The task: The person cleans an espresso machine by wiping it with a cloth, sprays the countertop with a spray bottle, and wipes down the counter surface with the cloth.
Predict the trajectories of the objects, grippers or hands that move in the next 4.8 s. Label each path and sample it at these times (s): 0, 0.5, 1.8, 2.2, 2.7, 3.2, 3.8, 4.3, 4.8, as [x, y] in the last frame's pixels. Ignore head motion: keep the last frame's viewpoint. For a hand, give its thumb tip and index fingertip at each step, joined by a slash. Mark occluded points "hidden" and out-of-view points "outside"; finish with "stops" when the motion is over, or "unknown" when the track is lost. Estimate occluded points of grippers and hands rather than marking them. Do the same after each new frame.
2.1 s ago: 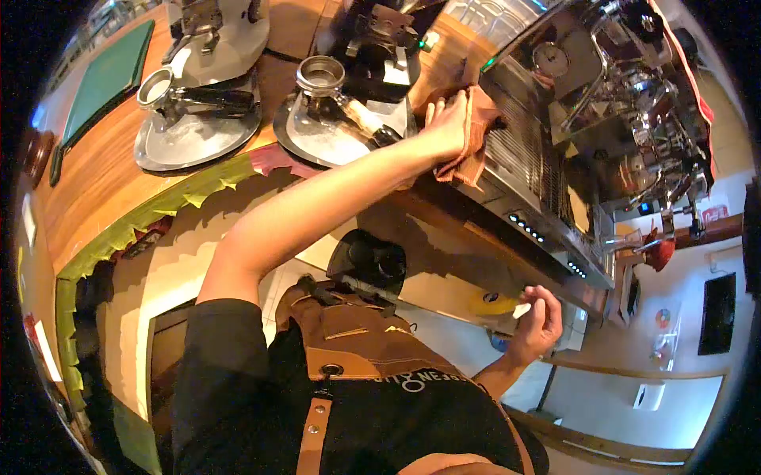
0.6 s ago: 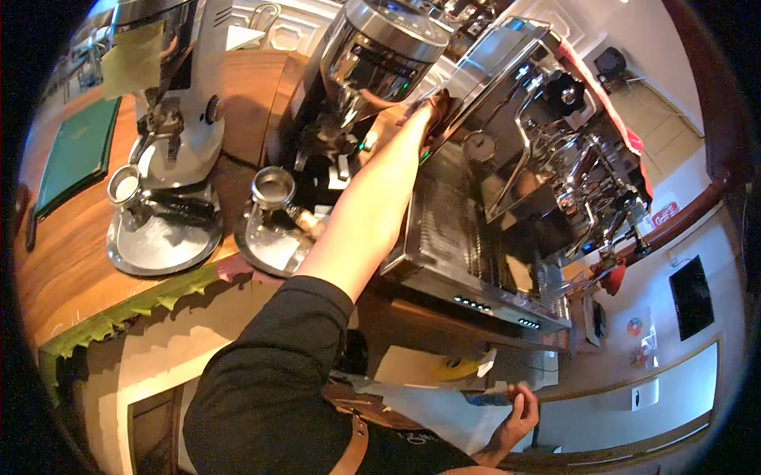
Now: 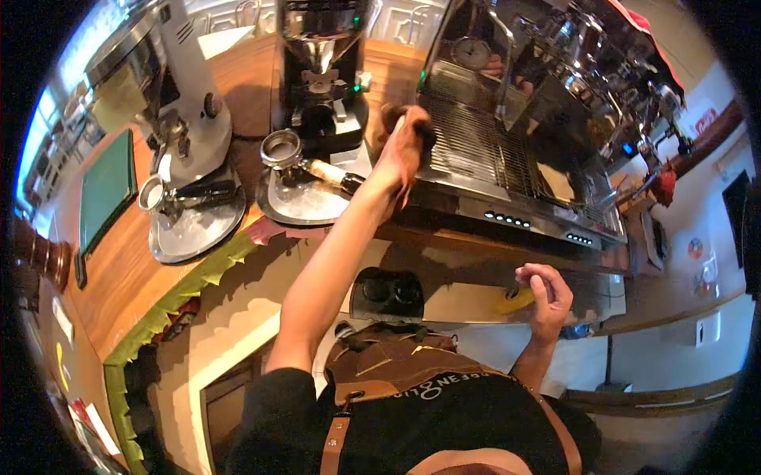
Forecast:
brown cleaning cloth: [414, 137] [429, 201] [622, 246] [619, 223] [642, 151] [659, 96] [652, 101] [644, 96] [583, 152]
left hand: [418, 134]/[425, 114] [475, 214]/[446, 186] [622, 250]/[624, 239] [653, 266]/[657, 247] [617, 289]/[620, 271] [601, 304]/[602, 288] [579, 338]/[584, 333] [586, 337]/[584, 322] [600, 298]/[602, 280]
right hand: [536, 277]/[530, 266] [580, 309]/[575, 303] [635, 281]/[632, 263] [625, 217]/[617, 199] [652, 151]/[640, 144] [672, 98]/[658, 75] [667, 101]/[658, 83] [650, 92]/[649, 84] [591, 134]/[577, 128]

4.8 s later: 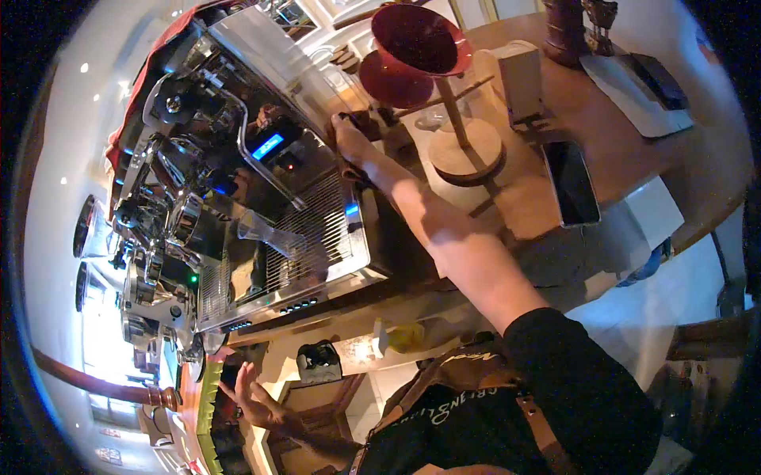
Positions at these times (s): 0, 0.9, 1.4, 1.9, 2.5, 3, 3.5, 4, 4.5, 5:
brown cleaning cloth: [359, 131] [291, 54] [362, 135] [367, 160] [378, 209] [378, 249] [346, 304] [339, 310] [244, 324] [201, 328]
left hand: [254, 387]/[236, 373] [253, 430]/[240, 419] [263, 394]/[254, 378] [273, 381]/[267, 366] [281, 390]/[272, 373] [280, 388]/[277, 373] [243, 406]/[241, 395] [228, 439]/[225, 430] [222, 421]/[219, 413] [220, 404]/[218, 397]
right hand: [329, 116]/[325, 123] [269, 46]/[266, 46] [339, 124]/[337, 125] [342, 190]/[345, 159] [362, 229]/[361, 199] [377, 251]/[376, 224] [320, 299]/[365, 267] [299, 296]/[347, 275] [239, 346]/[240, 313] [216, 348]/[194, 332]

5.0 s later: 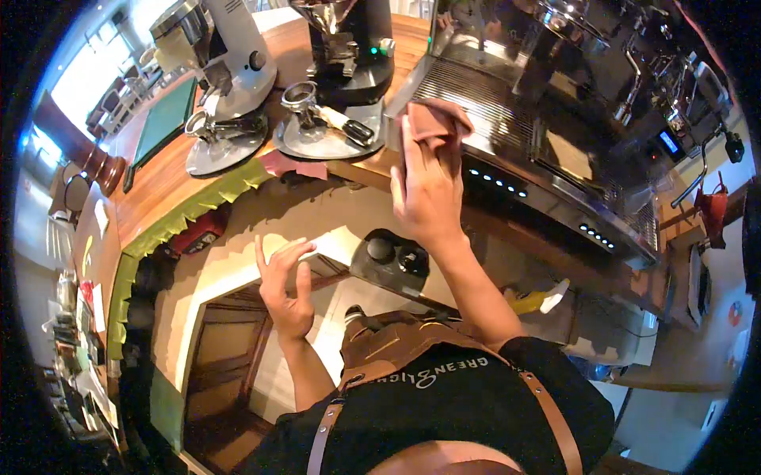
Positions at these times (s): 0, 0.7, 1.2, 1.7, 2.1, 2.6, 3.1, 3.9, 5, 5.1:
brown cleaning cloth: [435, 125] [405, 259] [468, 311] [469, 327] [471, 329] [462, 321] [428, 310] [426, 327] [474, 324] [475, 322]
left hand: [304, 263]/[309, 248] [385, 265]/[398, 237] [494, 295]/[496, 283] [475, 325]/[476, 320] [465, 316]/[461, 310] [465, 320]/[462, 318] [439, 323]/[439, 315] [394, 301]/[389, 290] [432, 279]/[437, 274] [440, 281]/[442, 276]
right hand: [403, 168]/[416, 116] [423, 268]/[430, 240] [481, 330]/[483, 303] [469, 330]/[472, 316] [491, 330]/[498, 314] [461, 334]/[466, 328] [440, 321]/[437, 312] [468, 325]/[470, 314] [518, 350]/[521, 350] [515, 342]/[520, 341]

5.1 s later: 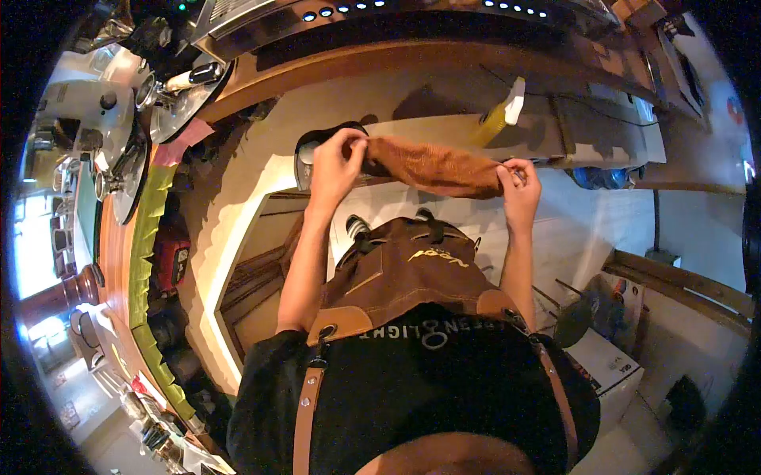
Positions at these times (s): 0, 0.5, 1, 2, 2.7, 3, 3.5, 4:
brown cleaning cloth: [433, 167] [427, 204] [525, 166] [436, 136] [491, 139] [512, 139] [501, 136] [523, 162]
yellow spray bottle: [499, 118] [499, 118] [499, 118] [348, 234] [405, 160] [454, 114] [449, 110] [449, 110]
left hand: [365, 145]/[366, 138] [414, 180]/[425, 152] [506, 141]/[497, 126] [347, 215]/[342, 214] [429, 150]/[423, 150] [475, 113]/[463, 123] [446, 136]/[435, 122] [513, 156]/[507, 141]
right hand: [496, 170]/[501, 167] [435, 196]/[439, 169] [541, 154]/[554, 143] [435, 169]/[437, 172] [483, 160]/[486, 164] [488, 150]/[500, 158] [508, 130]/[506, 112] [542, 158]/[538, 145]

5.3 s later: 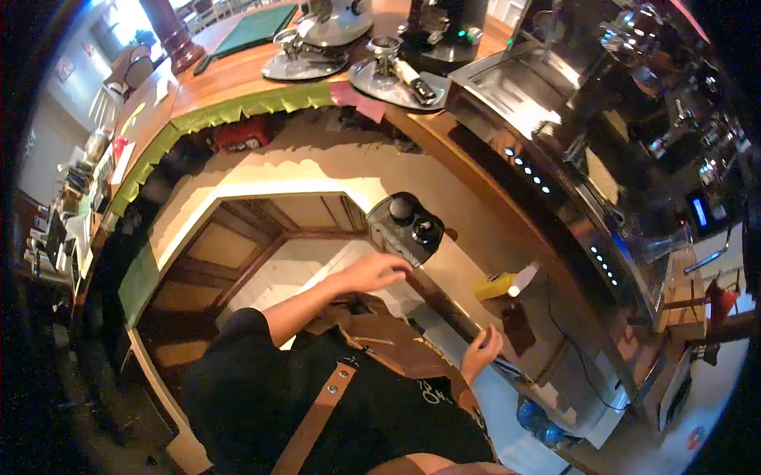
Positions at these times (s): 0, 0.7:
left hand: [404, 278]/[409, 271] [300, 186]/[297, 170]
right hand: [487, 333]/[496, 329] [363, 164]/[362, 160]

